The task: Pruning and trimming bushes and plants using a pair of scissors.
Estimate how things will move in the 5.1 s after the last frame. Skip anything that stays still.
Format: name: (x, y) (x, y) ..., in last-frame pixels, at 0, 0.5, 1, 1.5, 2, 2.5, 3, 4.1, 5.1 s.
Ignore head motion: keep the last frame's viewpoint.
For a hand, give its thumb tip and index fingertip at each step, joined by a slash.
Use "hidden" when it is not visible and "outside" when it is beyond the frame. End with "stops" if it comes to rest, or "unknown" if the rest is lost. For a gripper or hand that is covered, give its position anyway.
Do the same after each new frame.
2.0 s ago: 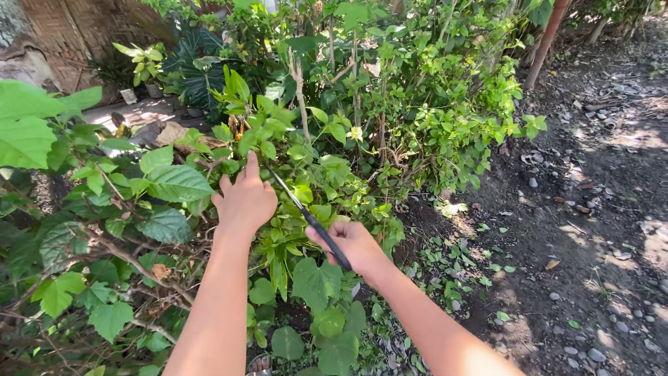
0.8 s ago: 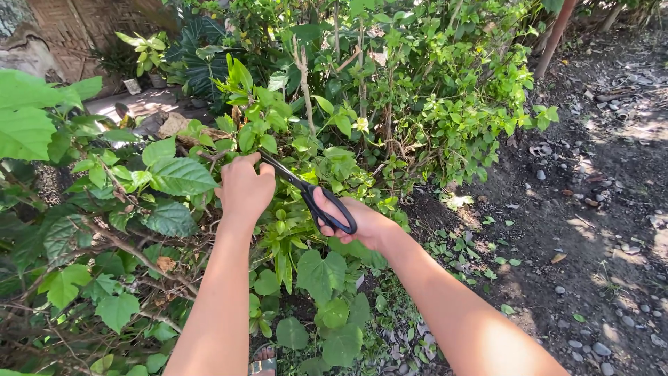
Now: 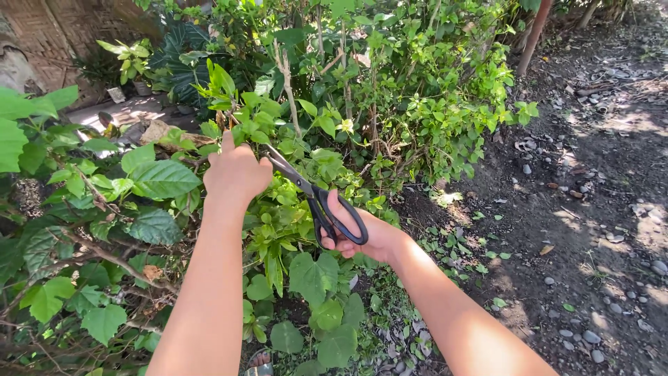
black-handled scissors: (312, 192) (288, 180) (283, 180) (289, 188) (322, 182) (295, 184) (291, 181) (284, 162) (286, 160)
left hand: (265, 162)/(249, 160) (255, 155)/(241, 152) (255, 157)/(248, 159) (252, 167)/(235, 163) (269, 161)/(256, 151) (261, 147)/(253, 139) (252, 150)/(237, 139) (251, 152)/(239, 140) (251, 157)/(243, 143)
right hand: (334, 192)/(327, 237) (297, 180)/(303, 222) (290, 183)/(302, 220) (305, 194)/(301, 236) (349, 180)/(329, 230) (315, 178)/(306, 228) (313, 176)/(302, 225) (314, 150)/(288, 196) (318, 145)/(291, 183)

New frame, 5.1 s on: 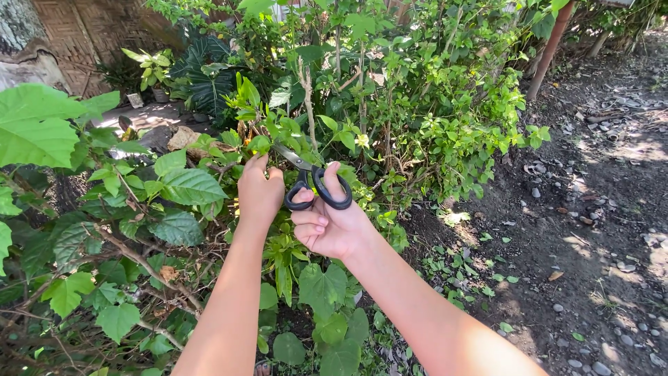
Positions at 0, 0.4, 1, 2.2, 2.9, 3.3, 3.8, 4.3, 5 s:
right hand: (341, 160)/(313, 195) (340, 162)/(319, 196) (346, 169)/(321, 219) (323, 179)/(316, 219) (332, 179)/(313, 233) (324, 168)/(302, 223) (327, 164)/(303, 218) (329, 156)/(301, 207) (342, 173)/(321, 222)

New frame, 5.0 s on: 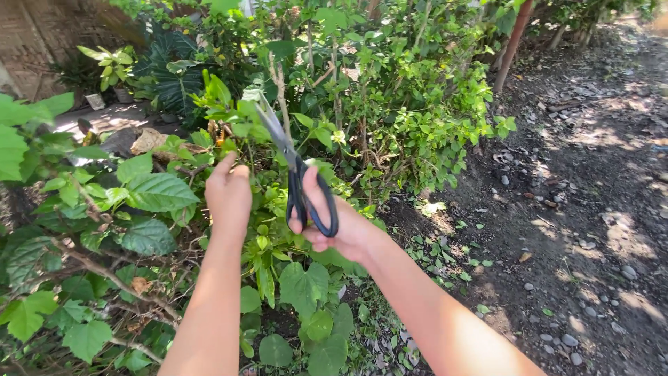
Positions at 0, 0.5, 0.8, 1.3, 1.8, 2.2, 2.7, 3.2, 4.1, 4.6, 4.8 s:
black-handled scissors: (295, 165) (308, 206) (320, 190) (346, 195) (333, 193) (338, 182) (336, 203) (325, 217) (298, 221) (272, 225) (274, 222)
left hand: (244, 170)/(233, 153) (242, 165)/(231, 147) (273, 169)/(267, 158) (290, 187)/(278, 166) (293, 192)/(282, 175) (294, 197)/(281, 177) (299, 209)/(277, 212) (259, 198)/(247, 191) (250, 220)/(231, 232) (250, 219)/(234, 231) (251, 219)/(238, 228)
right hand: (315, 166)/(297, 218) (312, 209)/(326, 250) (347, 179)/(324, 234) (369, 191)/(360, 236) (351, 185)/(349, 229) (356, 181)/(348, 216) (355, 201)/(362, 244) (328, 226)/(348, 243) (315, 231)/(333, 250) (275, 232)/(303, 256) (277, 230)/(301, 255)

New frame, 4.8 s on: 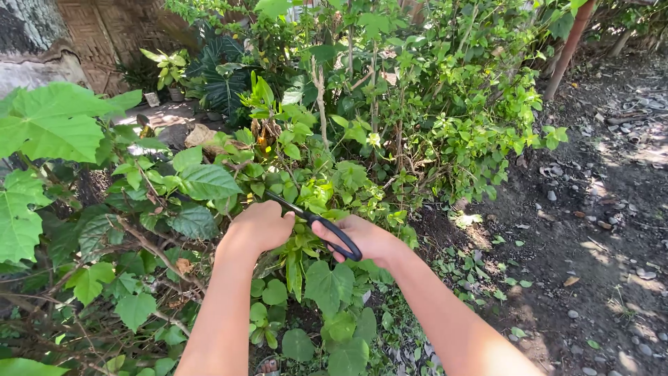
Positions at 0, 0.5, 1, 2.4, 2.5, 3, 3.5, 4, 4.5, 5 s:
black-handled scissors: (310, 217) (356, 233) (340, 209) (359, 235) (366, 239) (346, 250) (343, 240) (339, 237) (347, 231) (353, 225)
left hand: (289, 212)/(277, 220) (366, 311)/(355, 294) (308, 229)/(288, 228) (289, 183)/(289, 185) (295, 200)/(293, 204) (307, 224)/(301, 223) (303, 218)/(290, 220) (295, 208)/(290, 205) (292, 206)/(276, 175) (305, 209)/(289, 183)
right hand: (313, 225)/(333, 251) (377, 234)/(379, 283) (348, 222)/(355, 223) (346, 266)/(348, 257) (345, 277)/(345, 250) (343, 264)/(353, 275) (338, 244)/(347, 266) (341, 244)/(335, 261) (350, 238)/(346, 253) (350, 237)/(359, 241)

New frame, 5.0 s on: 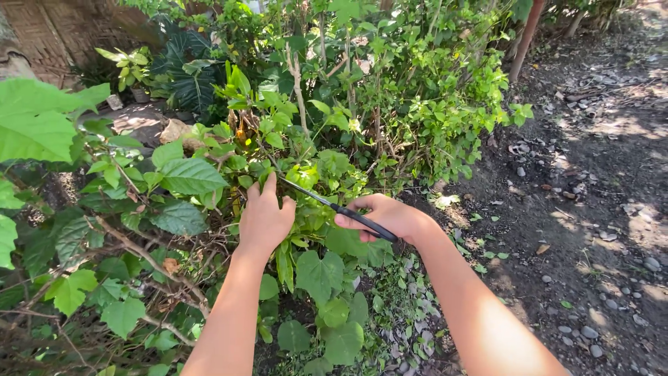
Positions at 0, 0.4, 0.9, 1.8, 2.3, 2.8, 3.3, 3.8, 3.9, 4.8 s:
black-handled scissors: (337, 209) (334, 206) (318, 212) (329, 211) (329, 217) (352, 210) (338, 203) (335, 204) (333, 203) (307, 213)
left hand: (288, 198)/(270, 173) (285, 200)/(265, 167) (290, 193)/(269, 173) (271, 183)/(267, 183) (276, 177)/(273, 180) (266, 183)/(263, 186) (272, 186)/(265, 176) (272, 187)/(263, 178) (272, 188)/(262, 179) (253, 189)/(243, 182)
right hand: (335, 220)/(343, 225) (331, 216)/(340, 221) (313, 219)/(321, 229) (328, 222)/(336, 228) (333, 228)/(332, 228) (358, 222)/(356, 229) (340, 216)/(347, 221) (338, 218)/(342, 216) (336, 217)/(339, 217) (310, 223)/(314, 235)

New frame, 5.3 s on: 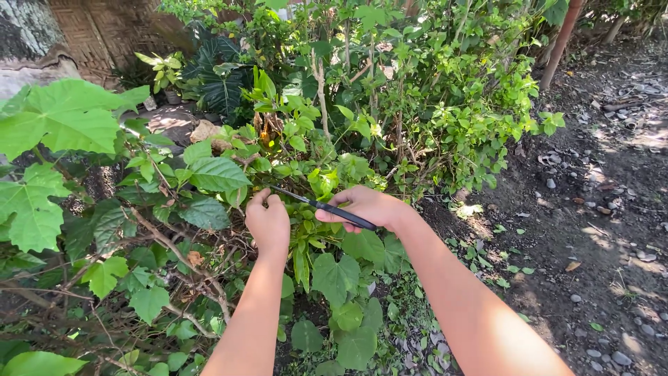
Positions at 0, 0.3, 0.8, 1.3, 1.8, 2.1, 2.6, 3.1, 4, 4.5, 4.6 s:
black-handled scissors: (318, 205) (322, 202) (321, 195) (309, 194) (318, 199) (321, 203) (319, 208) (315, 206) (315, 196) stops
left hand: (271, 196)/(266, 190) (273, 196)/(268, 190) (273, 197)/(268, 191) (272, 198)/(268, 191) (273, 198)/(269, 191) (274, 198)/(271, 192) (274, 194)/(253, 179) (276, 195)/(250, 179) (272, 199)/(250, 184) stops
right hand: (317, 216)/(326, 222) (321, 212)/(334, 222) (325, 200)/(334, 217) (309, 201)/(324, 217) (316, 207)/(326, 218) (318, 210)/(327, 220) (322, 212)/(323, 231) (320, 207)/(320, 227) (317, 200)/(323, 220) stops

